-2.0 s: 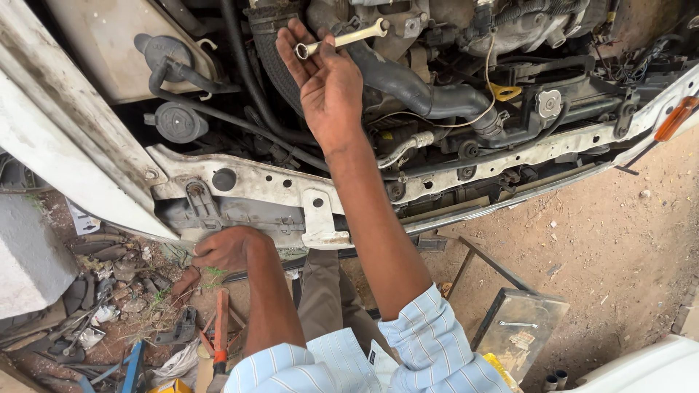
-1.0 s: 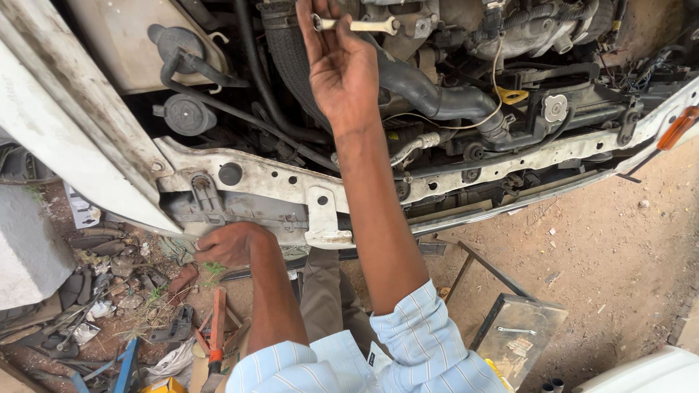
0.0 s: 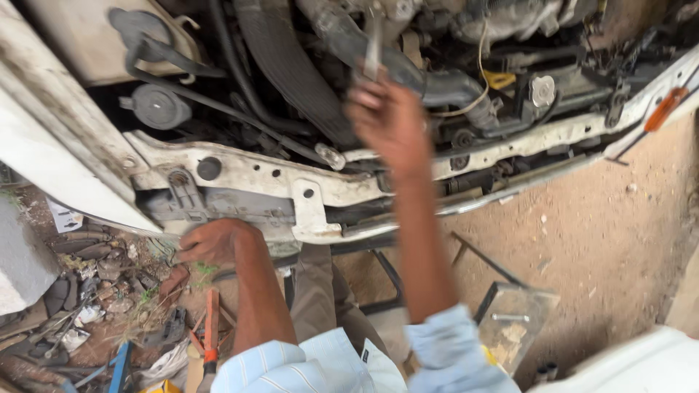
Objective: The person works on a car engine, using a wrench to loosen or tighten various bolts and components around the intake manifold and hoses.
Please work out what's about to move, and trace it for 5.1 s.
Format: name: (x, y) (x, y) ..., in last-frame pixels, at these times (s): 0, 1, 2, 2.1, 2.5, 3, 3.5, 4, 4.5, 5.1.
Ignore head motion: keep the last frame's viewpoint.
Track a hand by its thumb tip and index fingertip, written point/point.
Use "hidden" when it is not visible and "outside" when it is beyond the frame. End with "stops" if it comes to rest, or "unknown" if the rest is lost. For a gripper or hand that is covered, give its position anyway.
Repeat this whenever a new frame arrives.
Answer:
silver combination wrench: (372, 57) (355, 62) (339, 33) (341, 38) (344, 39) (345, 23) (335, 12) (344, 28) (341, 34) (344, 41)
left hand: (187, 236)/(179, 249) (181, 247)/(183, 252) (182, 250)/(181, 256) (182, 249)/(183, 255) (184, 251)/(187, 251) (179, 250)/(181, 252) (185, 246)/(185, 251) (189, 246)/(185, 251) (180, 251)/(180, 254) (181, 252)/(184, 252)
right hand: (377, 62)/(360, 57) (354, 77)/(339, 77) (330, 32)/(311, 33) (331, 41)/(309, 41) (333, 42)/(313, 40) (336, 22)/(314, 15) (350, 12)/outside (336, 25)/(320, 24) (334, 30)/(311, 30) (336, 40)/(313, 43)

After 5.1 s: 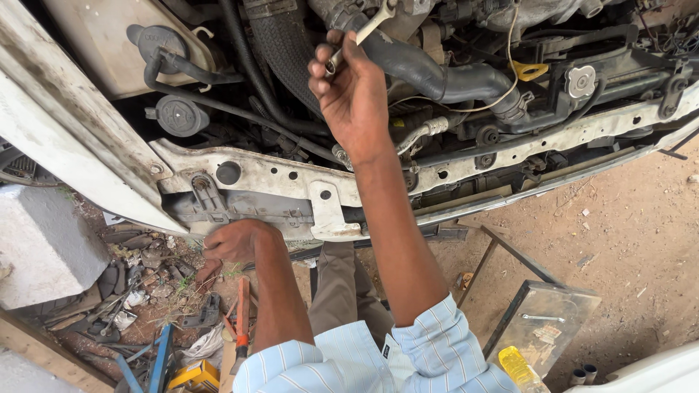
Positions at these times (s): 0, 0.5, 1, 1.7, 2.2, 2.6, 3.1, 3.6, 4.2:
silver combination wrench: (362, 35) (370, 35) (366, 39) (380, 43) (386, 33) (390, 40) (427, 44) (383, 54) (362, 29)
right hand: (353, 35)/(329, 39) (360, 35)/(340, 42) (360, 40)/(338, 48) (375, 51)/(357, 56) (374, 36)/(359, 33) (379, 50)/(365, 55) (441, 63)/(431, 82) (382, 73)/(365, 77) (352, 30)/(333, 31)

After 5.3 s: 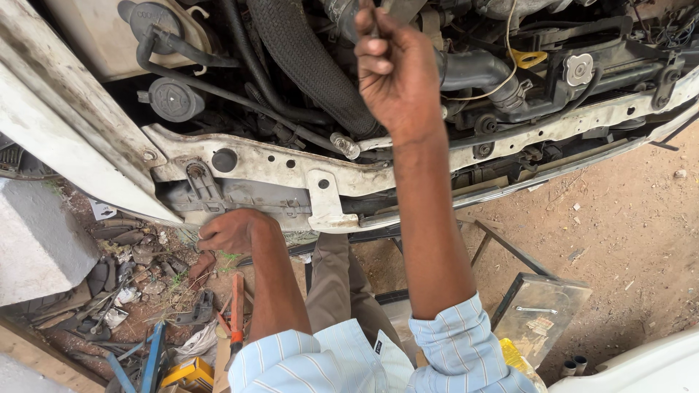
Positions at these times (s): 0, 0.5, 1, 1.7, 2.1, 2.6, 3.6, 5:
silver combination wrench: (371, 9) (385, 34) (380, 34) (352, 24) (375, 31) (423, 37) (377, 39) (380, 25)
right hand: (383, 14)/(367, 7) (383, 44)/(360, 42) (374, 43)/(352, 45) (347, 28)/(324, 25) (368, 38)/(345, 36) (430, 47)/(423, 65) (375, 53)/(358, 56) (375, 41)/(358, 45)

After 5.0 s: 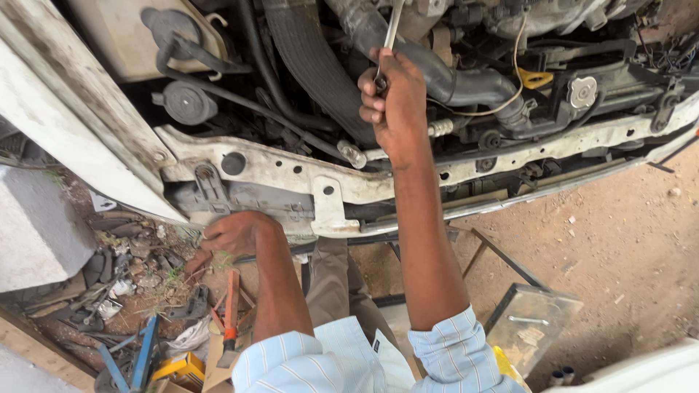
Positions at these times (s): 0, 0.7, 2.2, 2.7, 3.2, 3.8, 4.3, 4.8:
silver combination wrench: (390, 40) (381, 42) (429, 47) (375, 43) (374, 50) (377, 45) (381, 44) (374, 44)
right hand: (384, 56)/(367, 58) (376, 51)/(362, 52) (437, 75)/(418, 88) (373, 62)/(358, 69) (364, 69)/(353, 76) (370, 58)/(356, 67) (370, 60)/(358, 63) (367, 53)/(354, 62)

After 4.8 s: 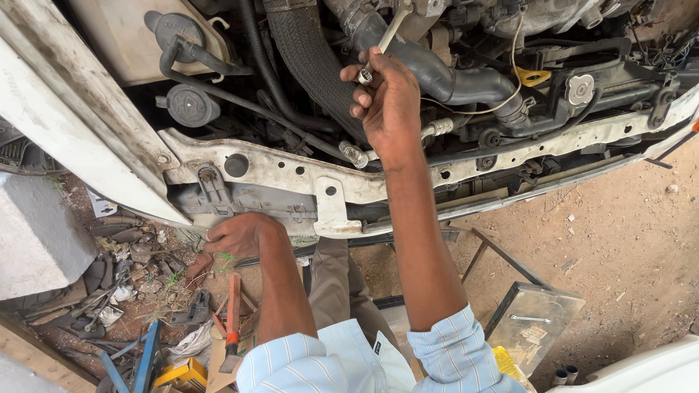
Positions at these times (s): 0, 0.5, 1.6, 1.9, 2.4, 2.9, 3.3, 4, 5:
silver combination wrench: (386, 42) (433, 45) (389, 44) (378, 29) (401, 35) (431, 77) (408, 48) (398, 40) (413, 49)
right hand: (378, 50)/(365, 59) (456, 60)/(445, 74) (384, 57)/(374, 57) (369, 40)/(358, 35) (397, 53)/(379, 42) (445, 98)/(429, 89) (404, 65)/(390, 57) (388, 56)/(376, 47) (415, 72)/(401, 77)

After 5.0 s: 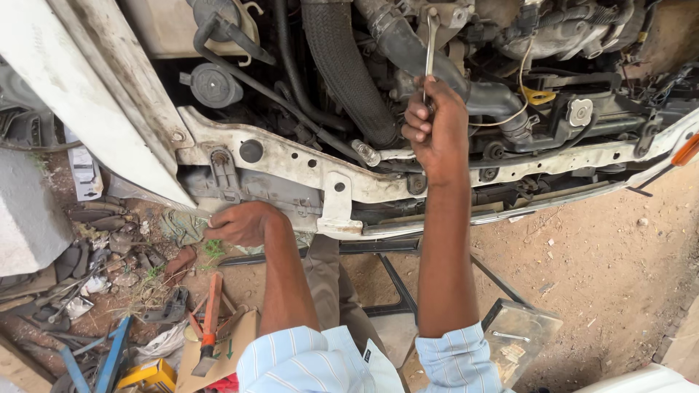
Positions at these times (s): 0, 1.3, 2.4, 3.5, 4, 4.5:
silver combination wrench: (430, 59) (431, 60) (450, 51) (417, 54) stops
right hand: (430, 80)/(417, 83) (433, 85)/(419, 92) (466, 70)/(459, 87) (421, 78)/(411, 85) (421, 81)/(410, 89) (420, 71)/(404, 75)

